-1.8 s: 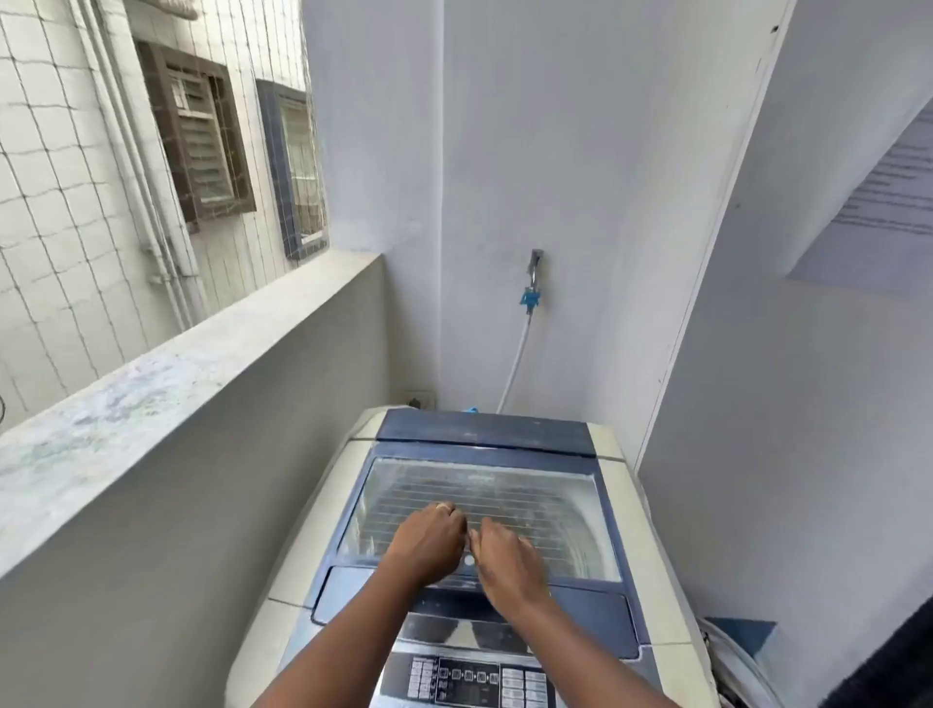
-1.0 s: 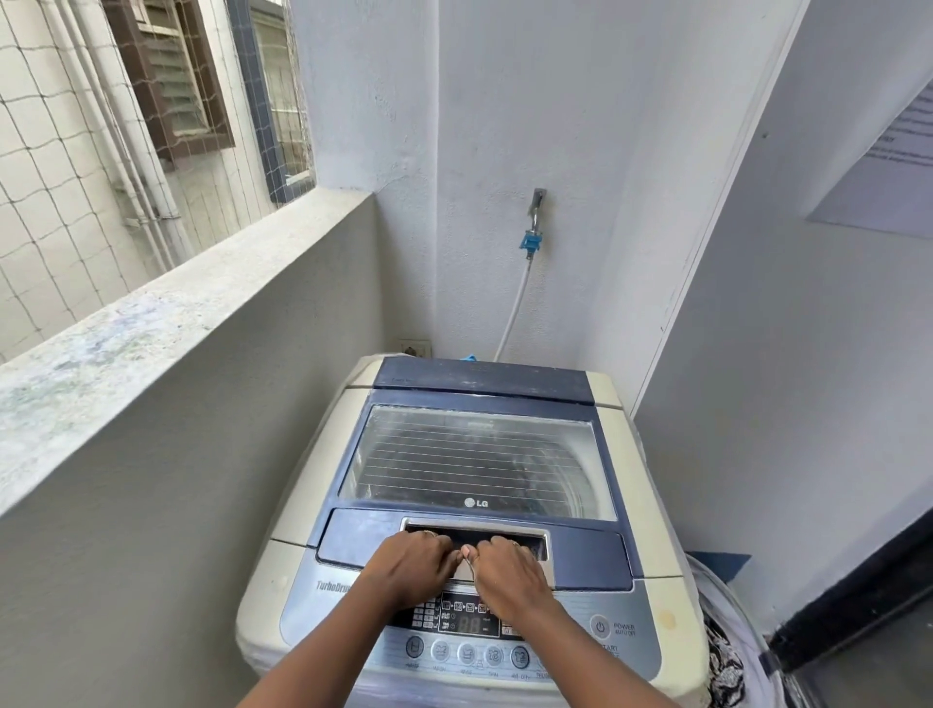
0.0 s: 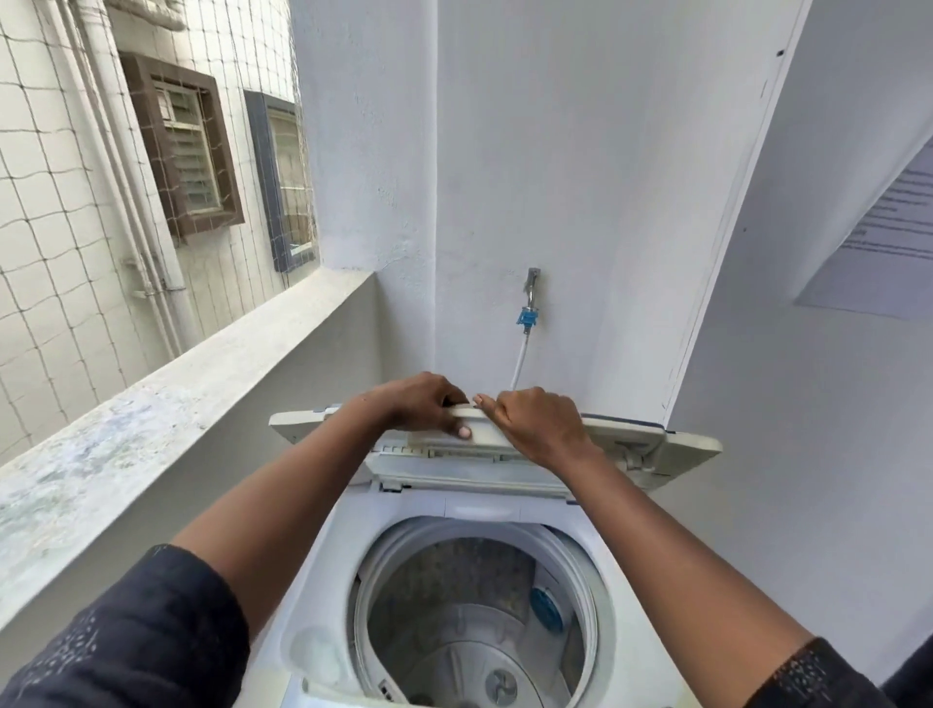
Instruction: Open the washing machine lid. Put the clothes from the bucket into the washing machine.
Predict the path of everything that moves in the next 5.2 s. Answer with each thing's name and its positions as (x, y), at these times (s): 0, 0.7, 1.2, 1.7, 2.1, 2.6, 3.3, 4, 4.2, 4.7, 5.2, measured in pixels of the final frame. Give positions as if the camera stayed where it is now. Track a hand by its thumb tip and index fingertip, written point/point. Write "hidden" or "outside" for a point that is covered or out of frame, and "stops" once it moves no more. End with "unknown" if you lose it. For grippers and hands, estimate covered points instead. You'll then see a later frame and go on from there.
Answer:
washing machine lid with glass window: (488, 453) (488, 409) (488, 410) (491, 407) (490, 406) (462, 411) stops
black and white leaf-print garment: outside outside outside outside outside outside outside outside outside (754, 698) (855, 630)
left hand: (475, 433)/(467, 417) (459, 323)/(454, 299) (463, 318)/(454, 292) (464, 317)/(457, 289) (465, 322)/(457, 293) (494, 398)/(480, 363) (709, 549)/(687, 522) outside outside outside (750, 645)/(753, 646)
right hand: (477, 392)/(509, 413) (510, 314)/(513, 296) (509, 313)/(516, 298) (511, 314)/(518, 296) (515, 331)/(528, 305) (522, 406)/(539, 376) (721, 558)/(730, 538) outside outside outside/(698, 700) (772, 701)/(748, 656)

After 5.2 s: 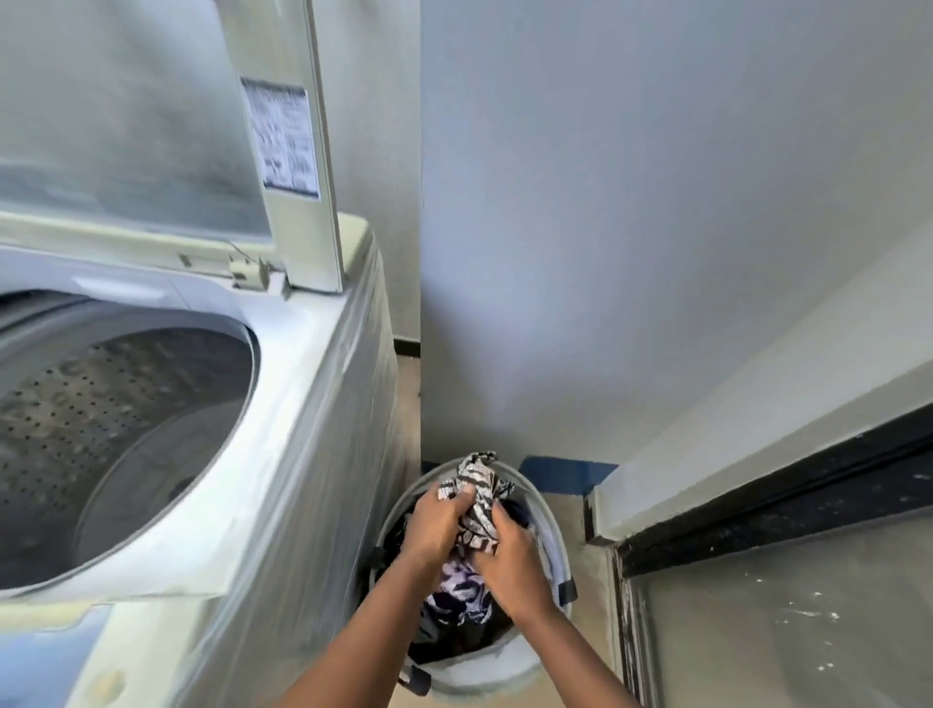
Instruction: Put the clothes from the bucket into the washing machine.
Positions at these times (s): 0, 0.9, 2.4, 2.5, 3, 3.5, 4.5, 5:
black and white leaf-print garment: (469, 533) (524, 419) hidden hidden outside outside (157, 481) (157, 481)
left hand: (473, 487)/(480, 488) (358, 136)/(423, 111) unknown
right hand: (468, 549)/(472, 497) (706, 278)/(693, 163) unknown

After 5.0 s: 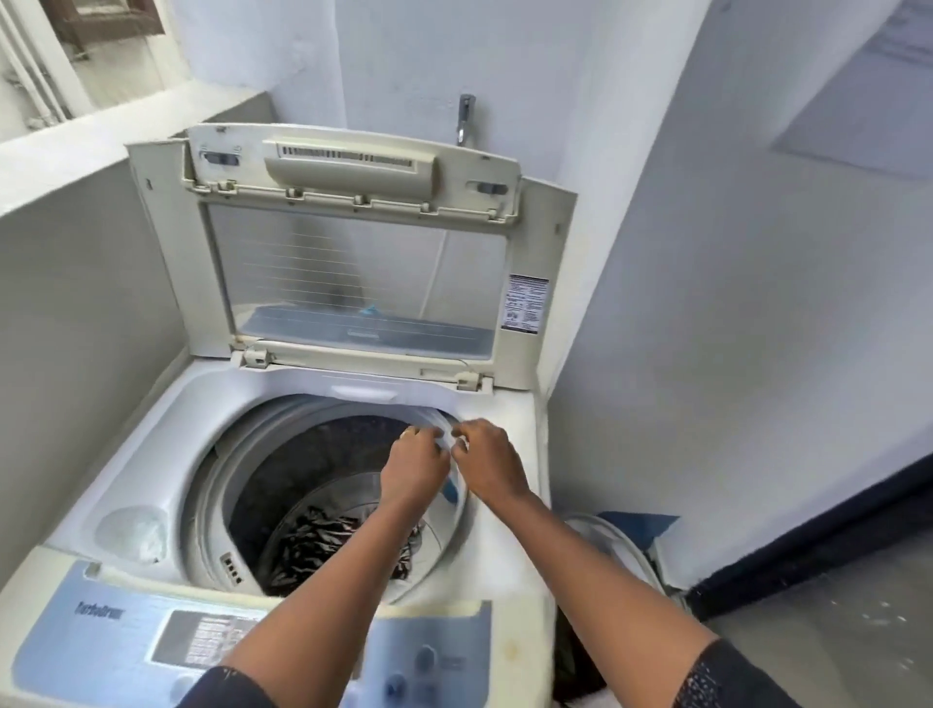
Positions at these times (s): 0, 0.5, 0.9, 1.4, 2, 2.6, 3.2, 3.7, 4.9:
grey garment: hidden (609, 599) (609, 599) (569, 600) (633, 545) (838, 561) outside (912, 548) (482, 293)
left hand: (439, 447)/(443, 432) (640, 534)/(636, 524) (598, 623)/(558, 601) (542, 624)/(526, 601) (627, 565)/(578, 530) (784, 394)/(773, 387) (838, 287)/(820, 288) (710, 463)/(689, 451) (412, 231)/(429, 219)
right hand: (462, 439)/(454, 435) (658, 521)/(653, 512) (620, 619)/(623, 614) (578, 622)/(558, 603) (633, 530)/(624, 523) (766, 390)/(777, 418) outside outside (575, 10)/outside

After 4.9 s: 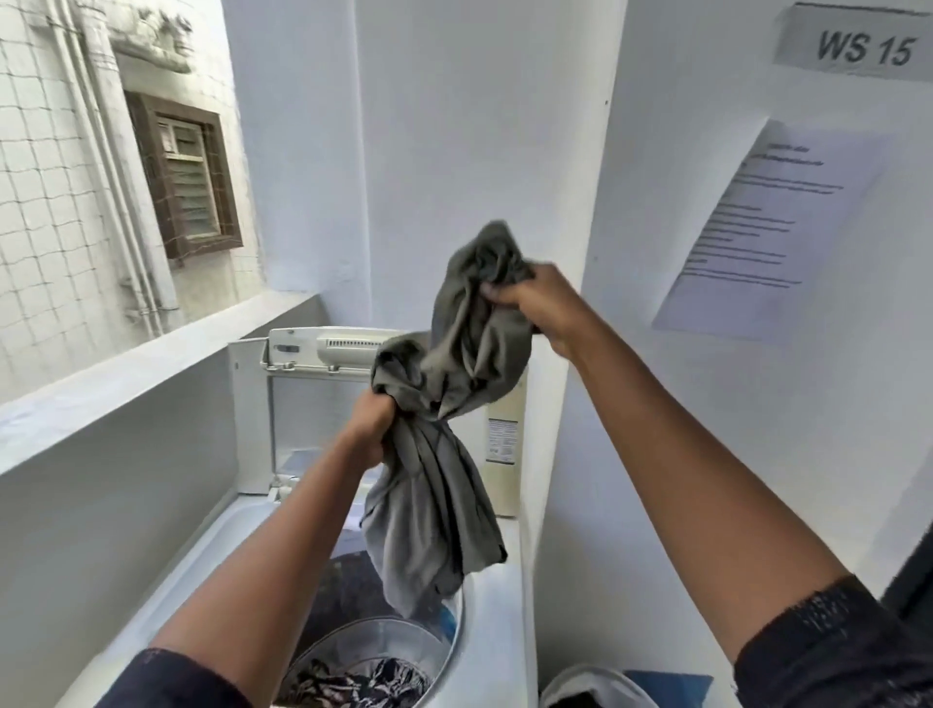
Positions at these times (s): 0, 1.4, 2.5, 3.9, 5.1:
grey garment: (434, 431) (361, 674) stops
brown jacket with navy lining: outside outside outside outside (718, 653)
left hand: (406, 394)/(418, 386) (439, 539)/(443, 527) outside outside (667, 495)/(640, 516)
right hand: (479, 293)/(482, 280) (443, 533)/(438, 532) outside outside (664, 517)/(673, 527)

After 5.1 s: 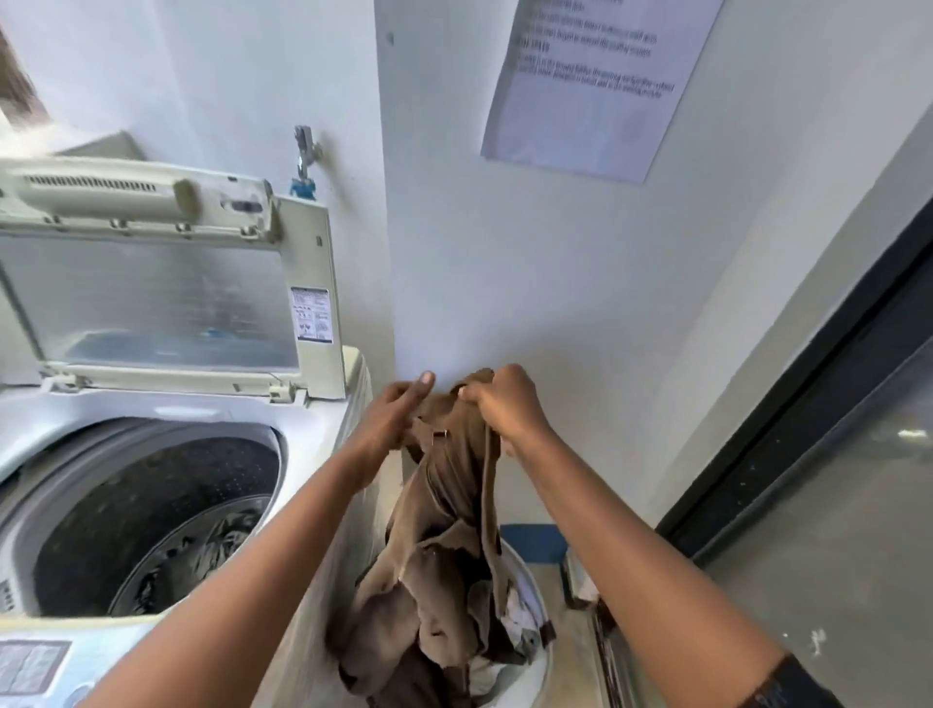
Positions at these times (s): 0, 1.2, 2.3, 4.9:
brown jacket with navy lining: (434, 547) (392, 436) (481, 389) hidden
left hand: (444, 369)/(434, 394) outside (379, 484)/(386, 447) unknown
right hand: (460, 394)/(467, 405) (462, 256)/(501, 212) outside unknown

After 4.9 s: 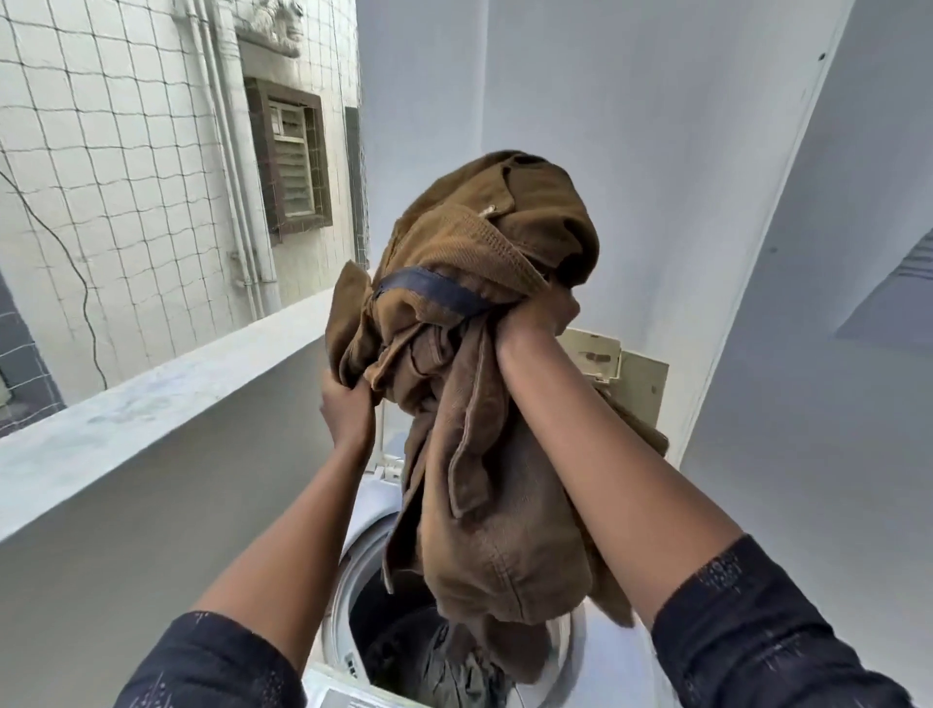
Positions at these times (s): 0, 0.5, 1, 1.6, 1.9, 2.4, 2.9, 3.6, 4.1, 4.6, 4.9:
brown jacket with navy lining: hidden hidden (454, 567) (445, 664) (453, 667) (453, 667) (453, 667) hidden hidden hidden hidden

